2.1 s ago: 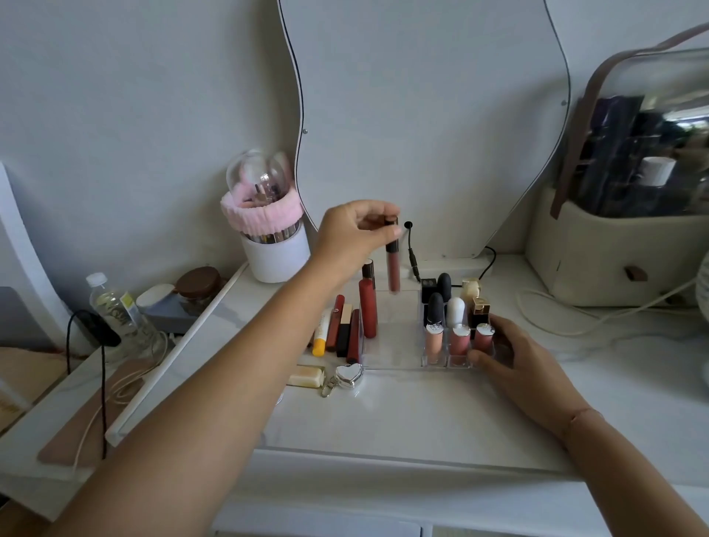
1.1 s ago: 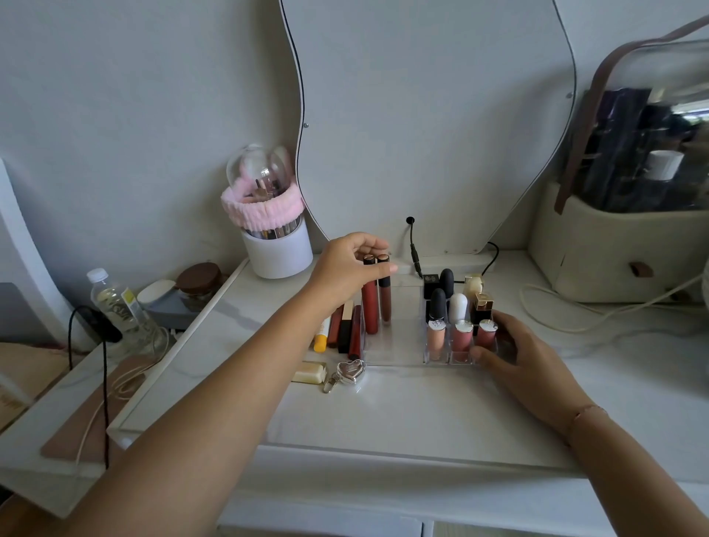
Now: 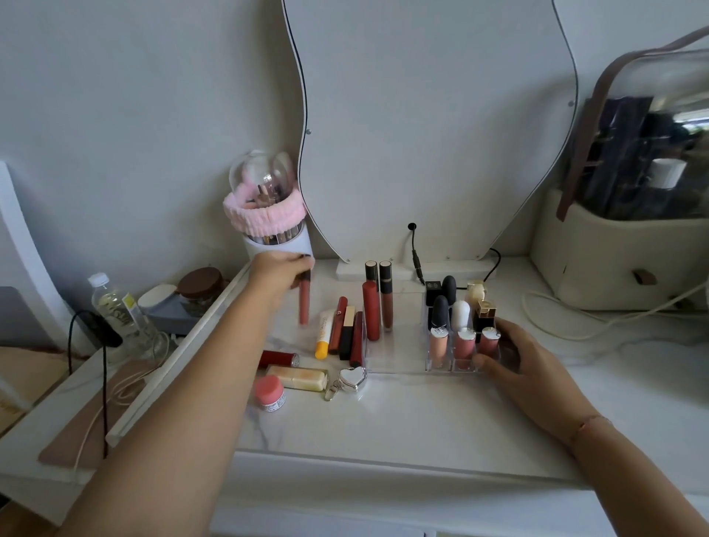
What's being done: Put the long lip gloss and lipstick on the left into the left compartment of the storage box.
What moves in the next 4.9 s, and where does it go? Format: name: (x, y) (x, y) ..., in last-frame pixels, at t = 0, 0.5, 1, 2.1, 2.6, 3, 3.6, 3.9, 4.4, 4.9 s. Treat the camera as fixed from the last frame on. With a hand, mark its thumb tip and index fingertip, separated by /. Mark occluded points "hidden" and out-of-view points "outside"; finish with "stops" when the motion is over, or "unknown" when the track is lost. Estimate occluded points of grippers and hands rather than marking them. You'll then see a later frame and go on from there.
rose lip gloss with black cap: (305, 293) (413, 241) (401, 294) stops
bright orange-red lip gloss: (338, 323) (338, 323) (338, 323) (338, 323) (336, 326) (334, 302) (435, 252) (436, 258) (420, 277) (416, 293)
left hand: (313, 262)/(312, 260) (411, 212)/(407, 196) (409, 271)/(405, 255) (355, 286)/(334, 298) (358, 300)/(336, 297) (340, 267)/(339, 264) (425, 224)/(425, 202) (422, 228)/(420, 210) (426, 253)/(428, 235) (427, 270)/(427, 253)

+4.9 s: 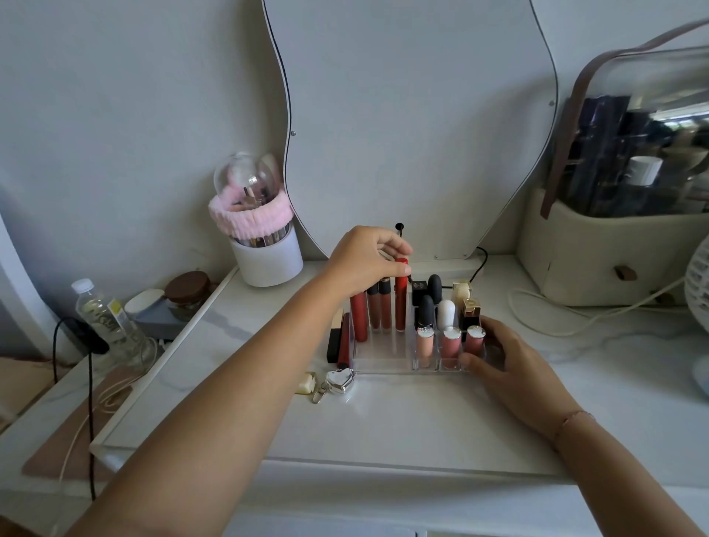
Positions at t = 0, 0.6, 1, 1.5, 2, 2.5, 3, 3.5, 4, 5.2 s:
dark red lip gloss tube: (345, 340) (345, 340) (345, 340) (345, 340) (342, 342) (341, 339) (339, 337) (325, 313) (367, 295) (370, 318)
left hand: (413, 269)/(412, 253) (412, 277)/(412, 256) (413, 270)/(409, 250) (336, 343)/(337, 305) (350, 364)/(360, 314) (343, 359)/(349, 311) (344, 365)/(352, 312) (324, 296)/(318, 281) (376, 278)/(370, 256) (312, 276)/(301, 274)

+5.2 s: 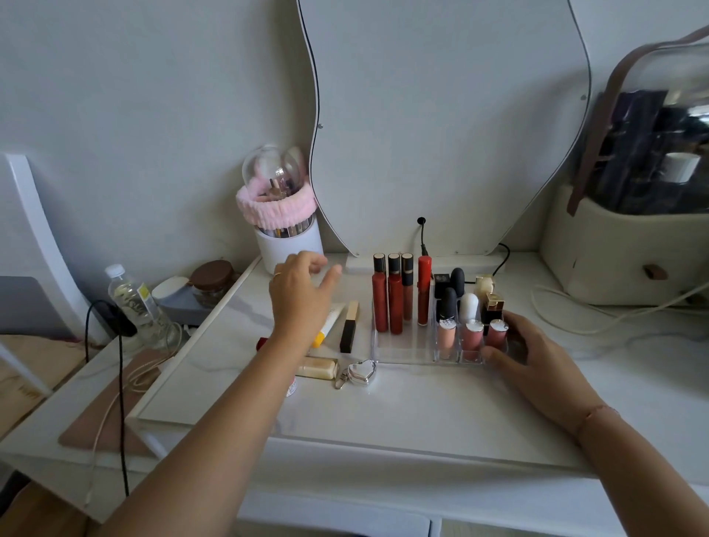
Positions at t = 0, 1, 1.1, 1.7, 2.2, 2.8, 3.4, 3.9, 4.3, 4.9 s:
slim black and gold lipstick: (349, 327) (339, 283) (339, 275) (421, 294) (414, 302) (410, 307) stops
short red lip tint with silver cap: (263, 344) (263, 344) (263, 344) (263, 344) (263, 344) (272, 345) (282, 346) (320, 294) (383, 313) (385, 324)
left hand: (336, 266)/(325, 264) (334, 260)/(334, 260) (330, 249)/(330, 241) (426, 279)/(427, 263) (422, 283)/(417, 270) (388, 281)/(382, 264) (266, 359)/(274, 336) (315, 281)/(316, 267) (388, 303)/(383, 289) (362, 298)/(352, 291)

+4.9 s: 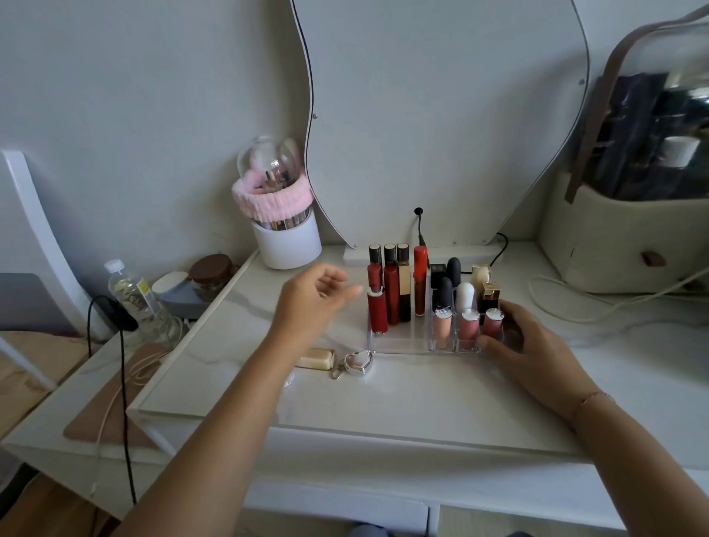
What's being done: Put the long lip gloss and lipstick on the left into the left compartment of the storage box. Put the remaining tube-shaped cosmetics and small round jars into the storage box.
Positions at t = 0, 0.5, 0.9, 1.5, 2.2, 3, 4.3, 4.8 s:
white tube with yellow cap: (313, 307) (318, 304) (310, 289) (391, 260) (426, 281) (421, 290) (415, 290) (415, 290)
gold rectangular lipstick: (315, 359) (315, 359) (315, 359) (315, 359) (315, 359) (315, 359) (302, 360) (310, 318)
left hand: (358, 289)/(348, 282) (327, 308)/(318, 305) (310, 276)/(313, 267) (391, 245)/(401, 238) (426, 261)/(430, 255) (426, 262)/(420, 259) (306, 360)/(309, 339) (322, 326)/(315, 308)

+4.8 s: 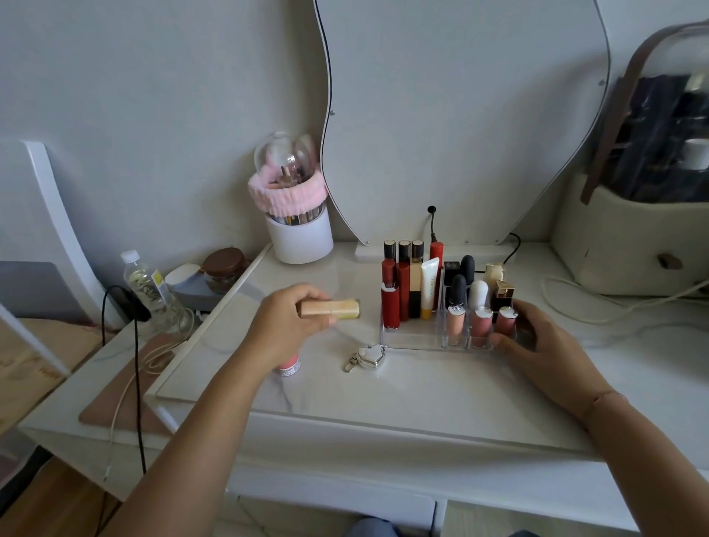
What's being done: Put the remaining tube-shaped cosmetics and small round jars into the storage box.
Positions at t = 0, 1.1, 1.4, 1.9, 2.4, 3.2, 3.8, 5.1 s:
gold rectangular lipstick: (329, 309) (420, 300) stops
small round jar with pink lid: (288, 364) (288, 364) (293, 356) (301, 344) (430, 316) (430, 330) stops
silver heart-shaped case with keychain: (371, 355) (371, 355) (371, 355) (371, 355) hidden hidden (368, 322) (394, 328)
left hand: (335, 319)/(330, 302) (411, 297)/(407, 271) (348, 316)/(342, 293) (314, 349)/(309, 326) (437, 322)/(435, 302) (397, 338)/(388, 315) (380, 329)/(380, 318) (401, 338)/(395, 309)

